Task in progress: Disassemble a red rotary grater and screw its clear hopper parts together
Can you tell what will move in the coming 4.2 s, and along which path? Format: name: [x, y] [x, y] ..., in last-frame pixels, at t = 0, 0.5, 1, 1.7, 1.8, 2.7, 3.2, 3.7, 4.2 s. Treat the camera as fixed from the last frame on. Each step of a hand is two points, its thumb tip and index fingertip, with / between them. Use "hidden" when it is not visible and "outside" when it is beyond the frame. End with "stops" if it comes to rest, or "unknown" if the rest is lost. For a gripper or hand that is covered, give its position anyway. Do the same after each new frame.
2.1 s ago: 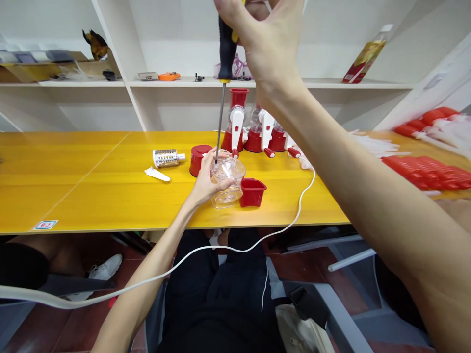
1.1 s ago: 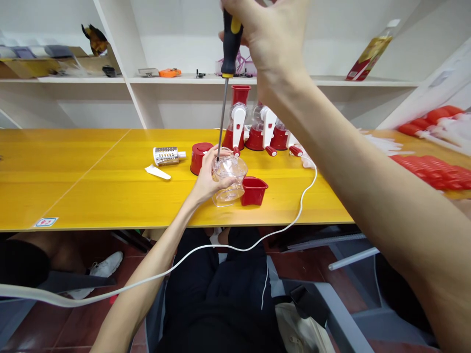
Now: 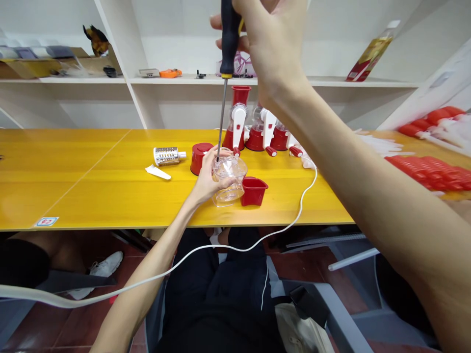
black and yellow screwdriver: [226, 73] [225, 73] [228, 73] [227, 73] [225, 73] [226, 72] [233, 70] [266, 57] [253, 82]
right hand: outside outside [227, 3]/outside outside outside outside outside outside outside

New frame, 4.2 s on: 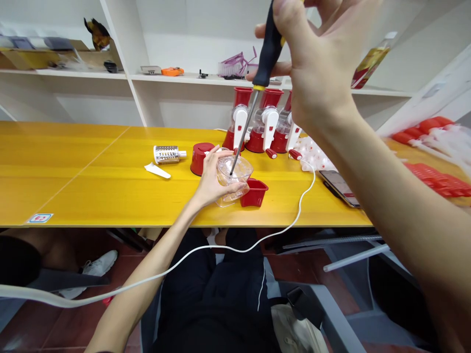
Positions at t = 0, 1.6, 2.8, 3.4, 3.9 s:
black and yellow screwdriver: [261, 83] [247, 89] hidden [249, 87] [246, 88]

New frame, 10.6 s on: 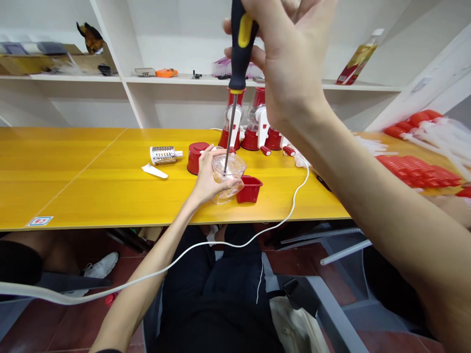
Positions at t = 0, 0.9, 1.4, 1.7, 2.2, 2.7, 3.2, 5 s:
right hand: outside outside [232, 5]/outside outside outside outside unknown

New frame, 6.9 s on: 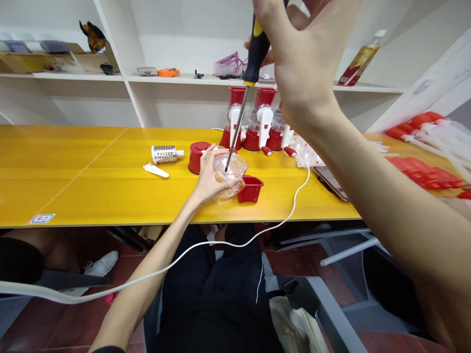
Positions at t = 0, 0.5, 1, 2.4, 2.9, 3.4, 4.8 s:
black and yellow screwdriver: [250, 79] [275, 60] hidden hidden [268, 91] [216, 86] [217, 76]
clear plastic grater hopper: [230, 176] [227, 175] [219, 172] [211, 172] stops
left hand: [242, 183]/[227, 154] [238, 184]/[226, 154] [231, 183]/[219, 154] [219, 190]/[197, 159] [224, 193]/[197, 162] [220, 190]/[201, 171] [221, 190]/[199, 173]

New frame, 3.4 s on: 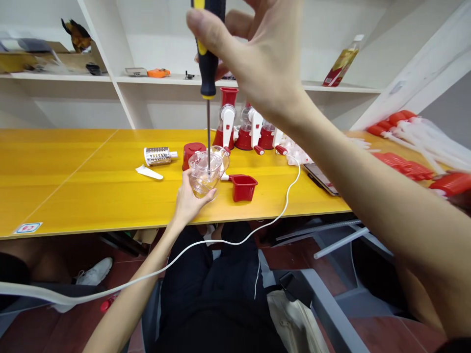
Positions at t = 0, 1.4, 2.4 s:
black and yellow screwdriver: [208, 88] [209, 78] [207, 78]
right hand: [196, 16]/outside outside outside

